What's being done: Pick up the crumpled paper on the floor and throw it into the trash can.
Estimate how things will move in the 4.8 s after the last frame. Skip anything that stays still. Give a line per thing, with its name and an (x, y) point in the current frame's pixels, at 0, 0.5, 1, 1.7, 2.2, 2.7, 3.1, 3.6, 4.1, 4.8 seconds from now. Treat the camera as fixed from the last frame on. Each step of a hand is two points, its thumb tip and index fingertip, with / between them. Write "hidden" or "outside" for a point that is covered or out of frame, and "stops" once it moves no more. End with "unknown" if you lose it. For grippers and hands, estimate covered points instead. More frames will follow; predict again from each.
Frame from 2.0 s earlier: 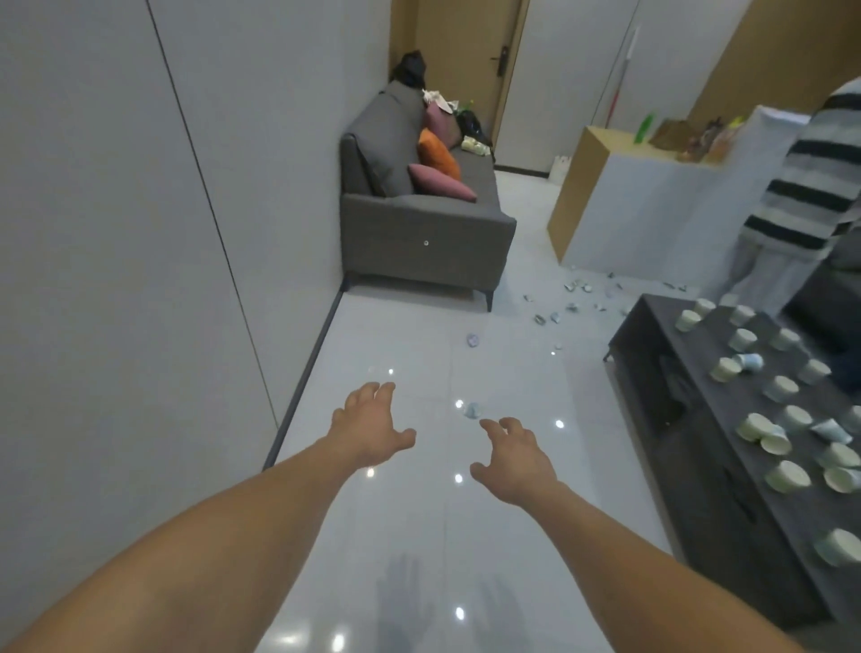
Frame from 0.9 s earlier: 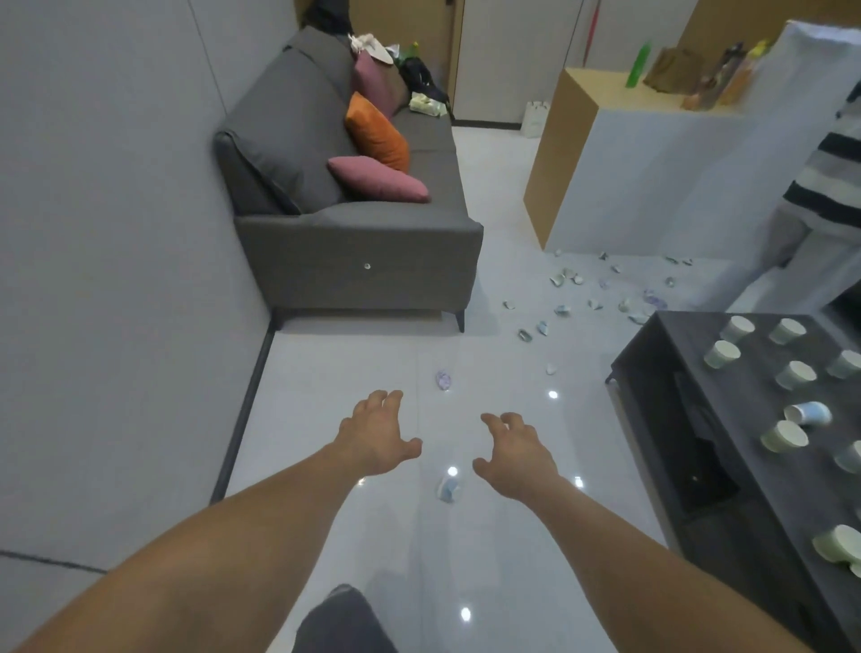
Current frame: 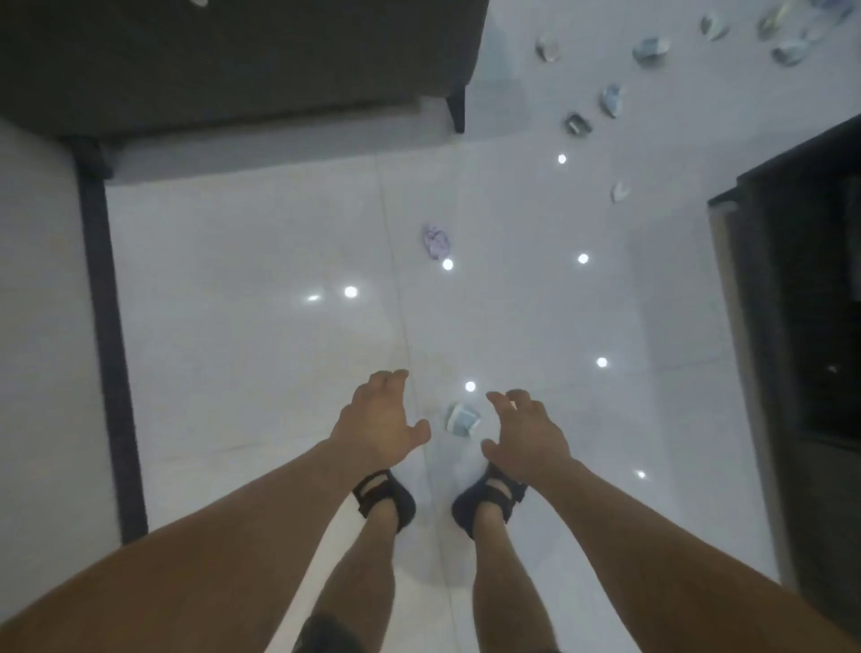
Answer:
crumpled blue and white paper cup: (461, 420) (460, 423) (434, 398) (378, 275) (388, 264) (340, 261) (169, 173) outside hidden hidden
crumpled purple paper: (435, 241) (435, 241) (435, 241) (435, 241) (435, 241) (409, 238) (284, 107) outside hidden hidden
left hand: (428, 418)/(400, 366) (433, 444)/(417, 415) (436, 404)/(419, 370) (381, 274)/(362, 257) (390, 263)/(373, 248) (342, 260)/(322, 249) (164, 151)/(118, 145) unknown
right hand: (483, 438)/(490, 390) (461, 433)/(468, 408) (431, 412)/(436, 379) (441, 278)/(434, 229) (438, 259)/(419, 221) (413, 245)/(394, 220) (288, 125)/(239, 73) outside unknown

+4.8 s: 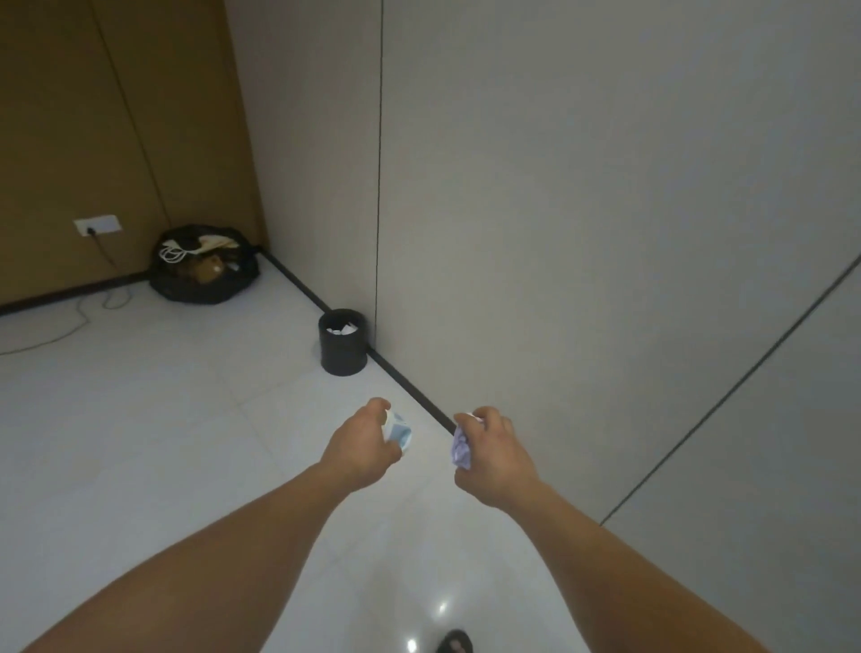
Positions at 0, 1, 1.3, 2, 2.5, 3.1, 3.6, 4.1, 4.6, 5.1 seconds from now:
crumpled blue and white paper cup: (397, 431) (308, 257) (302, 235) (318, 214) (327, 273) (342, 301) hidden hidden hidden hidden
crumpled purple paper: (463, 446) (347, 264) (337, 244) (336, 218) (337, 280) hidden hidden hidden hidden hidden
left hand: (402, 440)/(385, 403) (309, 262)/(301, 246) (303, 240)/(297, 225) (317, 215)/(315, 208) (326, 272)/(327, 270) (328, 305)/(332, 299) (335, 251)/(343, 247) (352, 230)/(375, 225) (334, 281)/(371, 280) (342, 370)/(386, 378)
right hand: (462, 464)/(457, 413) (350, 272)/(345, 256) (337, 252)/(336, 236) (335, 226)/(337, 213) (333, 283)/(341, 278) (335, 314)/(348, 309) (346, 255)/(365, 253) (347, 245)/(372, 248) (307, 310)/(330, 324) (297, 406)/(316, 437)

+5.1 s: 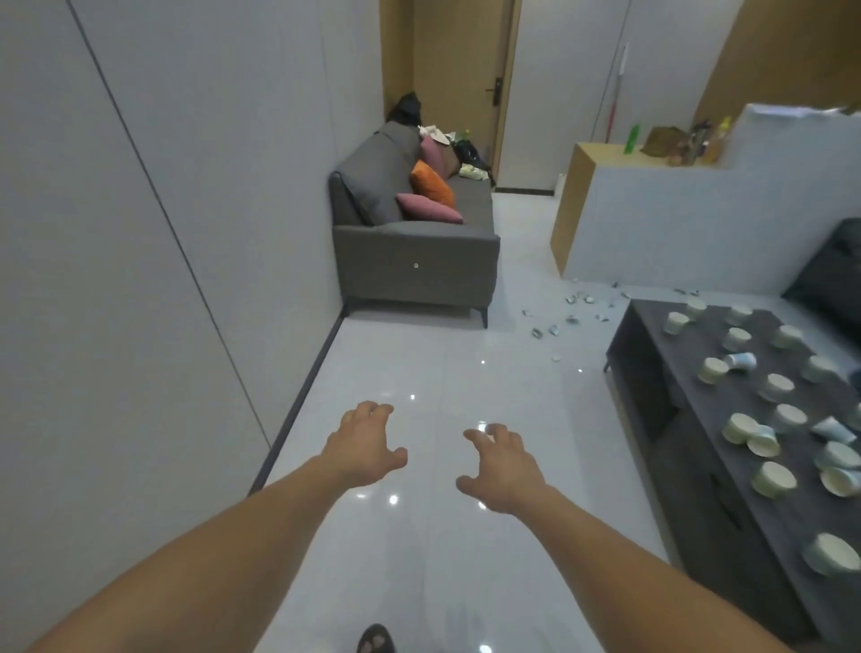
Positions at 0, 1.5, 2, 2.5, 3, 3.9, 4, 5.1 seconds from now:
left hand: (406, 447)/(387, 402) (556, 238)/(549, 226) (571, 218)/(566, 211) (579, 220)/(570, 216) (565, 259)/(557, 260) (547, 339)/(539, 339) (549, 336)/(542, 335) (521, 324)/(521, 325)
right hand: (459, 476)/(468, 428) (577, 256)/(585, 243) (585, 238)/(591, 229) (592, 235)/(593, 229) (576, 270)/(576, 267) (557, 354)/(556, 356) (551, 345)/(552, 345) (541, 329)/(536, 327)

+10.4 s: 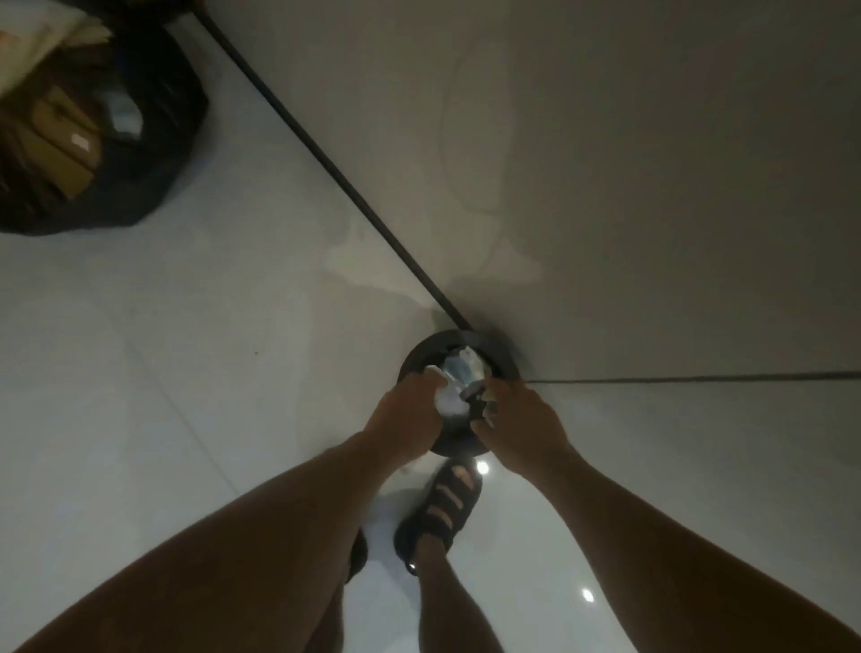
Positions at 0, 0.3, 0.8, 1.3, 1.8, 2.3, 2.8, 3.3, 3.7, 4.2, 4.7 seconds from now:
left hand: (439, 402)/(442, 383) (453, 404)/(458, 378) (431, 396)/(436, 356) (548, 613)/(591, 487) unknown
right hand: (472, 414)/(482, 387) (463, 401)/(475, 382) (475, 418)/(494, 384) outside/(697, 650) unknown

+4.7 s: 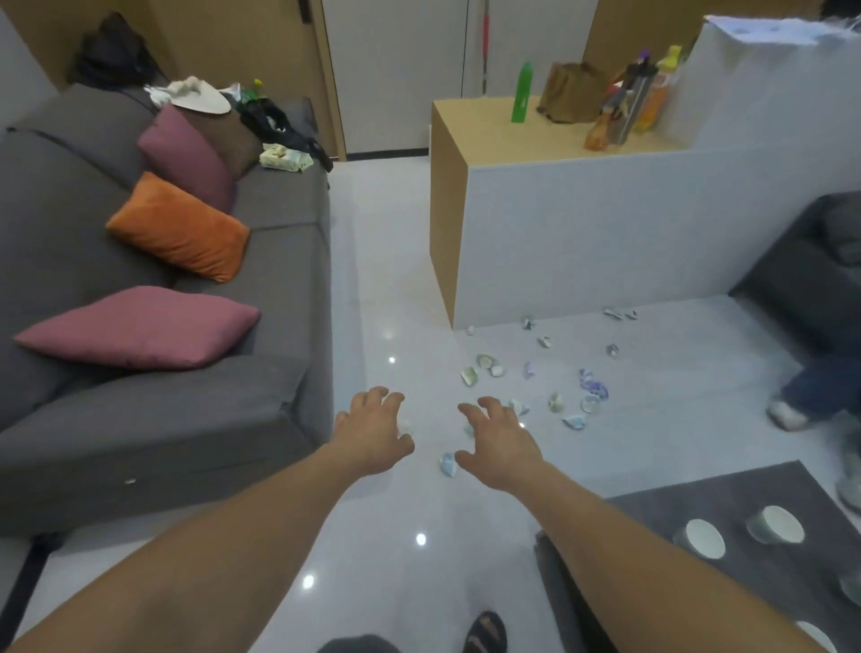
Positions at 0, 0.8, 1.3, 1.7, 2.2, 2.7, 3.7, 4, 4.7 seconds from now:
crushed blue and white paper cup: (448, 464) (448, 464) (448, 464) (446, 462) (400, 427) (380, 452) (345, 356) (322, 366) outside
dented white and blue paper cup: (405, 428) (405, 428) (405, 428) (405, 428) (405, 428) (401, 433) (381, 345) (354, 338) outside
left hand: (407, 434)/(398, 392) (409, 362)/(400, 352) (418, 436)/(407, 431) (422, 453)/(413, 448) (396, 423)/(398, 423) (377, 449)/(377, 447) (343, 356)/(338, 353) (320, 369)/(315, 366) outside
right hand: (458, 450)/(463, 402) (441, 373)/(448, 352) (441, 457)/(447, 436) (444, 466)/(447, 450) (409, 438)/(406, 415) (409, 437)/(398, 434) (381, 349)/(366, 341) (361, 343)/(337, 337) outside

